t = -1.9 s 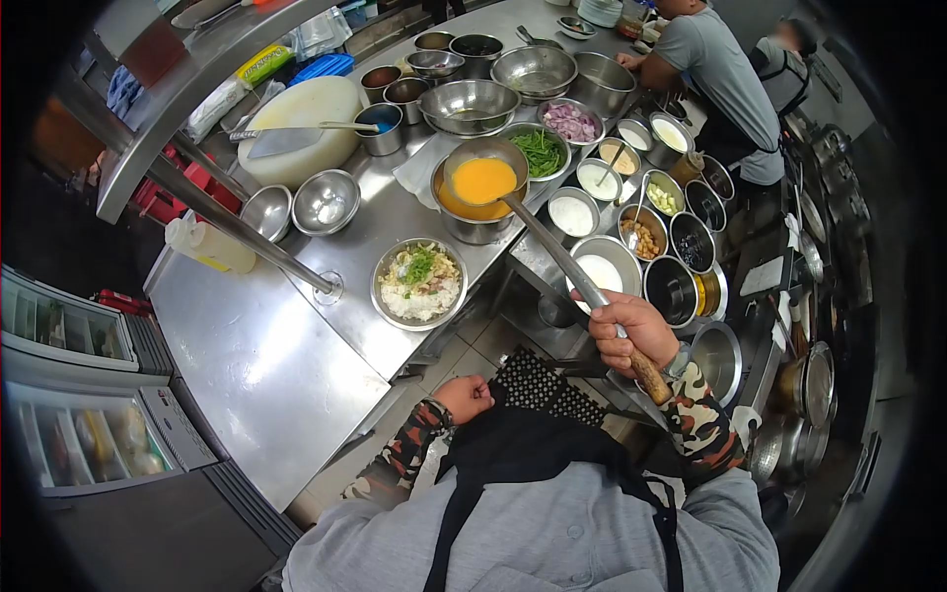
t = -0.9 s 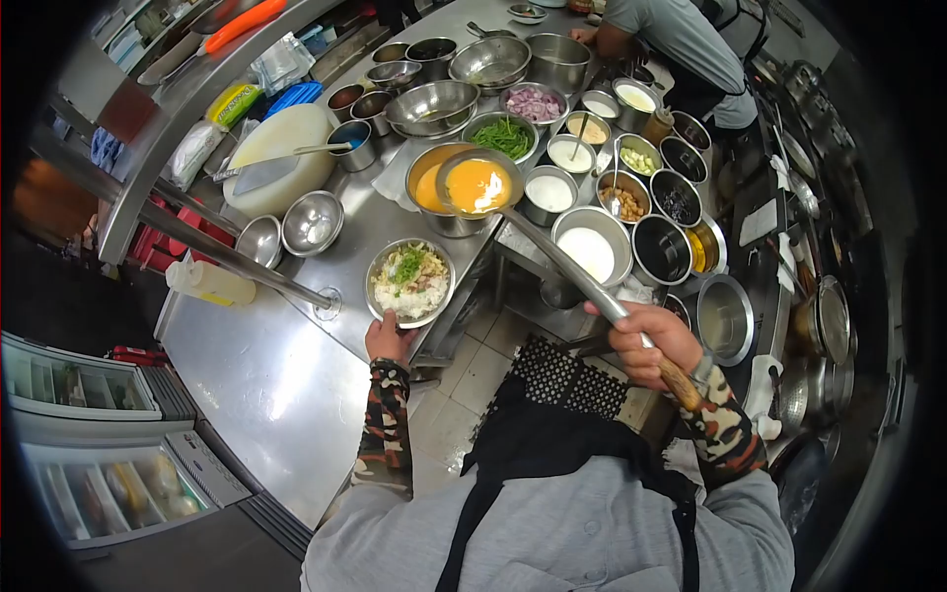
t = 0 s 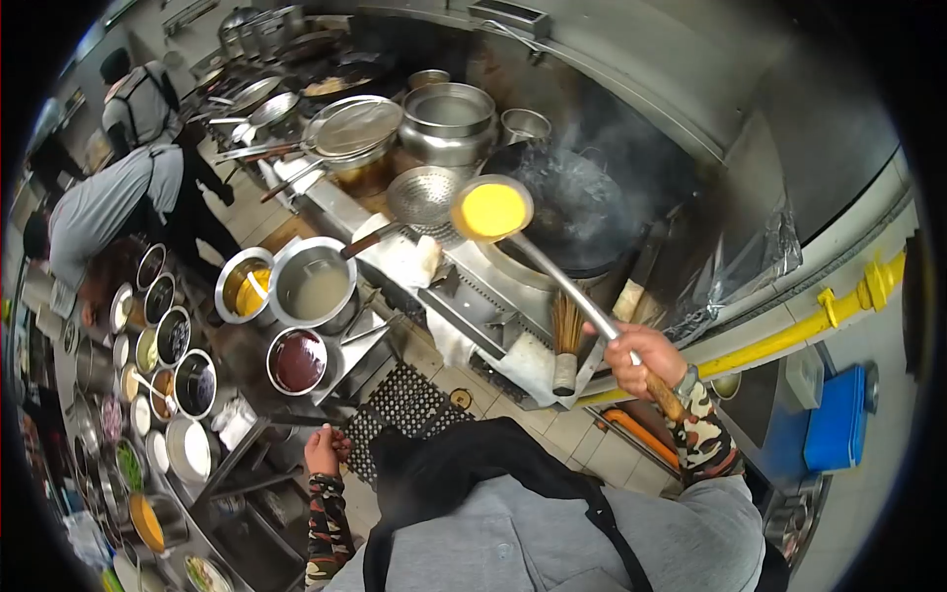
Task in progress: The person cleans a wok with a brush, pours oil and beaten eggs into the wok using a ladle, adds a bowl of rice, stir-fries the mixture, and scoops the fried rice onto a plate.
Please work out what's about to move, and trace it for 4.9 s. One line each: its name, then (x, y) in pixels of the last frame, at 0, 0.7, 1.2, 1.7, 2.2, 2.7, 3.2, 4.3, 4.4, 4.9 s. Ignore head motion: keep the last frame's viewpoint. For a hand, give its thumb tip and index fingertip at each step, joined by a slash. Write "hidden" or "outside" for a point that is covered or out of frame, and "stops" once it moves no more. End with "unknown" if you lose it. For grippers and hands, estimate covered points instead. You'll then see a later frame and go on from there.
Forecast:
long steel ladle with wooden handle: (559, 278) (579, 225) (568, 227) (561, 228) (572, 239) (558, 228) (564, 223) (560, 247) (559, 238) (593, 218)
left hand: (328, 426)/(337, 437) (360, 251)/(360, 259) (417, 198)/(419, 202) (478, 228)/(482, 224) (473, 246)/(478, 238) (478, 240)/(484, 235) (471, 269)/(478, 266) (531, 257)/(523, 250) (536, 259)/(522, 256) (540, 275)/(525, 278)
right hand: (622, 349)/(598, 333) (578, 273)/(580, 272) (555, 264)/(557, 260) (554, 271)/(553, 266) (555, 269)/(557, 265) (558, 258)/(557, 255) (548, 263)/(553, 255) (549, 279)/(555, 269) (552, 279)/(555, 269) (592, 292)/(609, 267)

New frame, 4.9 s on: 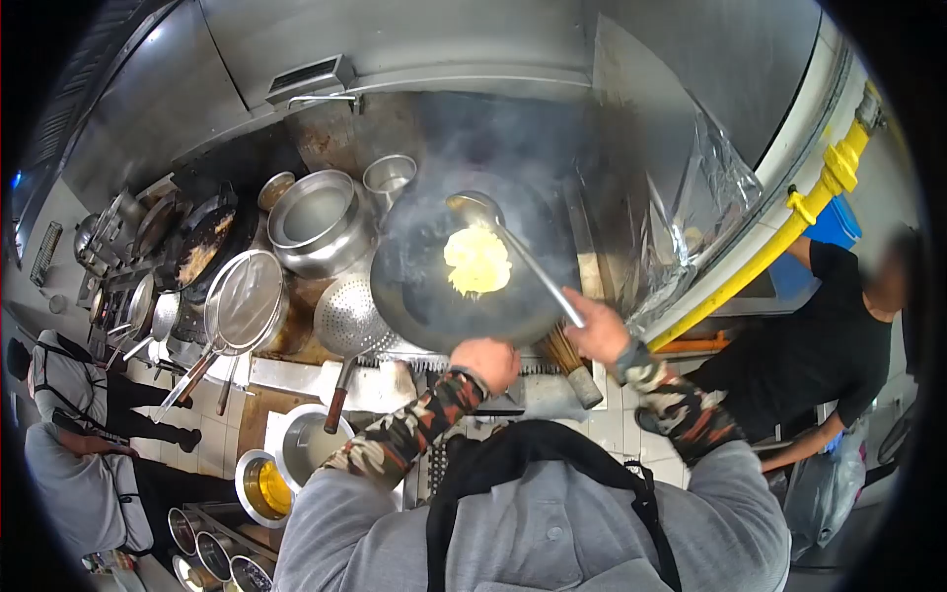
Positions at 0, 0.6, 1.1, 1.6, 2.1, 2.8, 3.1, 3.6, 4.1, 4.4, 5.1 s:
long steel ladle with wooden handle: (525, 258) (523, 260) (545, 312) (536, 304) (534, 321) (403, 445) (287, 519) (280, 522) (266, 535) (351, 500) (530, 341)
large black wok: (469, 266) (475, 274) (472, 252) (471, 249) (468, 306) (464, 321) (464, 321) (464, 321) (464, 321) (464, 321) (471, 316)
left hand: (514, 347)/(501, 354) (514, 371)/(501, 374) (505, 334)/(492, 340) (502, 331)/(491, 338) (499, 409)/(482, 417) (429, 563)/(405, 550) outside outside outside outside/(459, 587) (507, 436)/(488, 436)
right hand: (570, 330)/(569, 292) (580, 319)/(562, 282) (623, 363)/(600, 327) (597, 360)/(582, 322) (582, 412)/(579, 378) (491, 499)/(465, 472) (335, 539)/(322, 522) (310, 534)/(310, 528) (299, 540)/(299, 541) (444, 524)/(412, 514) (576, 428)/(571, 387)

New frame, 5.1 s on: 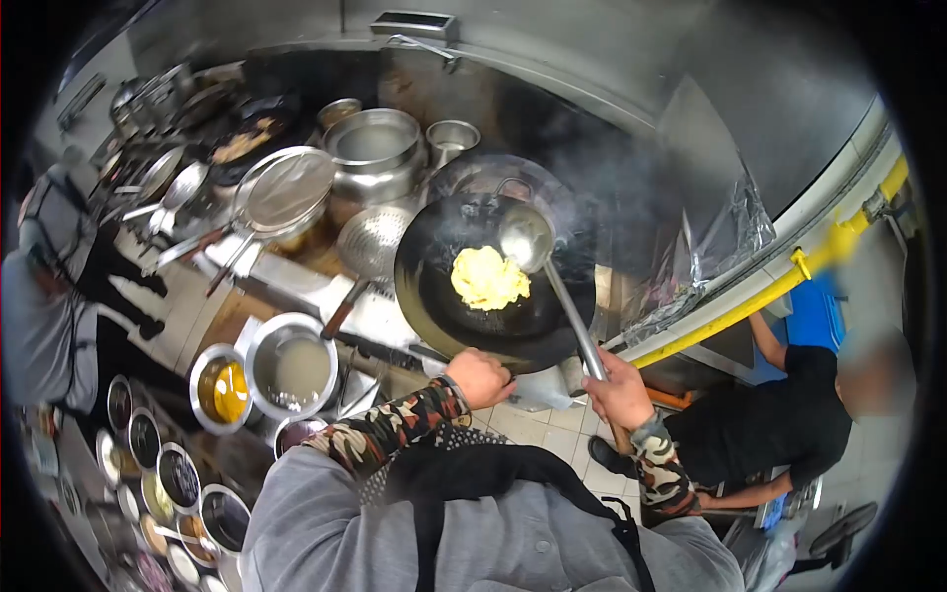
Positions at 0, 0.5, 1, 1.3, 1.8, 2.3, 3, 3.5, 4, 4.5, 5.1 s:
long steel ladle with wooden handle: (564, 296) (542, 240) (535, 258) (573, 234) (516, 238) (560, 324) (574, 371) (533, 365) (555, 379) (589, 381) (576, 273)
large black wok: (496, 277) (507, 231) (507, 224) (508, 233) (508, 226) (492, 285) (486, 272) (486, 272) (486, 272) (486, 279) (510, 227)
left hand: (512, 382)/(492, 378) (512, 318)/(496, 321) (514, 297)/(498, 300) (501, 317)/(487, 319) (502, 293)/(491, 298) (503, 390)/(485, 388) (441, 545)/(426, 536) outside outside (530, 431)/(527, 417) (553, 294)/(534, 297)
right hand: (583, 384)/(585, 350) (568, 305)/(566, 270) (571, 320)/(568, 287) (579, 286)/(582, 274) (533, 276)/(533, 275) (577, 375)/(584, 346) (608, 411)/(598, 396) (588, 405)/(574, 380) (600, 425)/(587, 395) (630, 432)/(622, 399) (628, 326)/(613, 294)

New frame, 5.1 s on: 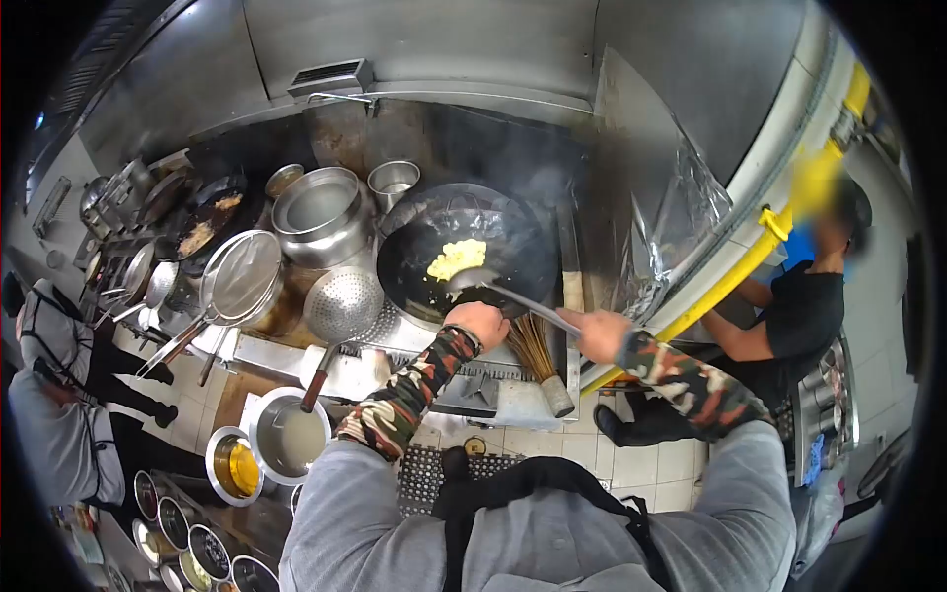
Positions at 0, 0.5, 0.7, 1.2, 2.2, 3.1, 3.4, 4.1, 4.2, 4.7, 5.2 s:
long steel ladle with wooden handle: (521, 300) (532, 292) (541, 286) (521, 358) (524, 354) (559, 367) (562, 359) (532, 379) (525, 381) (535, 368) (514, 316)
large black wok: (463, 259) (457, 257) (461, 293) (454, 343) stops
shallow steel bowl for rice and scallions: outside outside outside outside outside (405, 364) (441, 296) (363, 348) (318, 412) outside outside
left hand: (505, 327)/(488, 332) (484, 338)/(469, 346) (491, 386)/(475, 392) (489, 474)/(468, 459) outside (363, 375)/(368, 373) (401, 309)/(399, 307) (328, 342)/(326, 336) (281, 421)/(283, 428) outside outside
right hand: (588, 343)/(566, 313) (592, 351)/(580, 318) (566, 352)/(565, 319) (559, 397)/(542, 377) (564, 392)/(547, 368) (608, 454)/(603, 411) (598, 455)/(597, 415) (597, 440)/(586, 403) (601, 425)/(579, 393) (580, 401)/(561, 388) (522, 250)/(525, 256)

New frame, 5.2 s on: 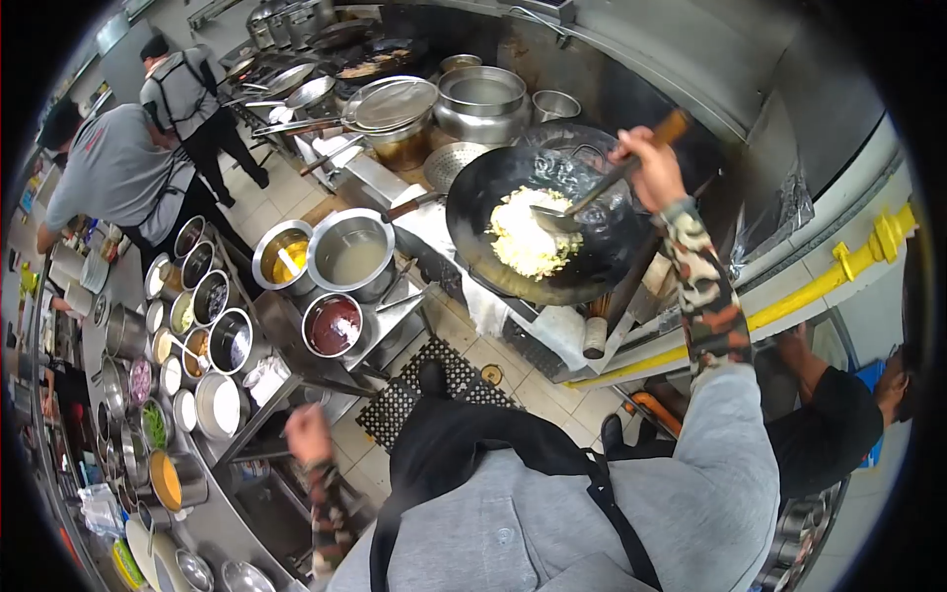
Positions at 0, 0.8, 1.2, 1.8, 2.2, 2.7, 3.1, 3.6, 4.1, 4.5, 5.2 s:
long steel ladle with wooden handle: (602, 186) (596, 105) (613, 127) (606, 142) (606, 144) (612, 125) (629, 125) (609, 135) (613, 118) stops
large black wok: (540, 225) (564, 149) (573, 163) (572, 158) (578, 160) (572, 156) (575, 160) (577, 167) (575, 154) (572, 146) (572, 146)
left hand: (320, 424)/(314, 423) (541, 214)/(536, 219) (542, 238)/(533, 238) (551, 233)/(544, 231) (557, 239)/(547, 240) (556, 227)/(548, 231) (551, 231)/(543, 231) (550, 242)/(542, 242) (559, 219)/(551, 220) (509, 206)/(506, 195) (453, 226)/(449, 221)
right hand: (629, 136)/(630, 146) (636, 75)/(635, 82) (639, 101)/(640, 108) (631, 120)/(630, 123) (633, 121)/(634, 127) (637, 92)/(640, 100) (648, 100)/(649, 107) (634, 115)/(635, 120) (634, 86)/(637, 93) (624, 94)/(625, 102) (626, 90)/(631, 100)

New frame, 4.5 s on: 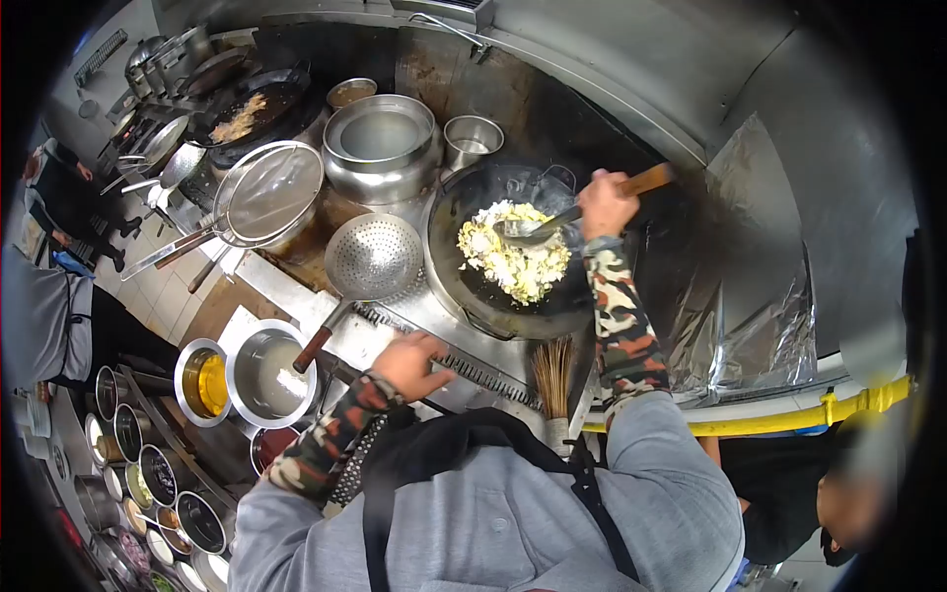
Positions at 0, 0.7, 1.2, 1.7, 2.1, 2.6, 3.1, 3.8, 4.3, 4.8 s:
long steel ladle with wooden handle: (570, 216) (582, 234) (581, 229) (568, 211) (560, 229) (600, 248) (586, 296) (584, 301) (555, 277) (620, 242)
large black wok: (518, 250) (518, 250) (518, 250) (518, 250) (515, 247) (514, 278) (510, 284) (504, 289) (525, 261) (517, 274)
left hand: (450, 380)/(442, 358) (387, 412)/(379, 399) (391, 408)/(384, 397) (395, 406)/(388, 397) (509, 338)/(501, 330) (502, 384)/(490, 378) (508, 401)/(493, 393) (494, 407)/(483, 402) (509, 370)/(494, 369) (500, 394)/(489, 392)
right hand: (593, 170)/(594, 183) (602, 176)/(611, 193) (599, 165)/(601, 182) (598, 163)/(601, 176) (596, 188)/(599, 201) (641, 206)/(648, 220) (621, 247)/(624, 259) (619, 251)/(621, 269) (594, 249)/(597, 261) (653, 198)/(656, 215)

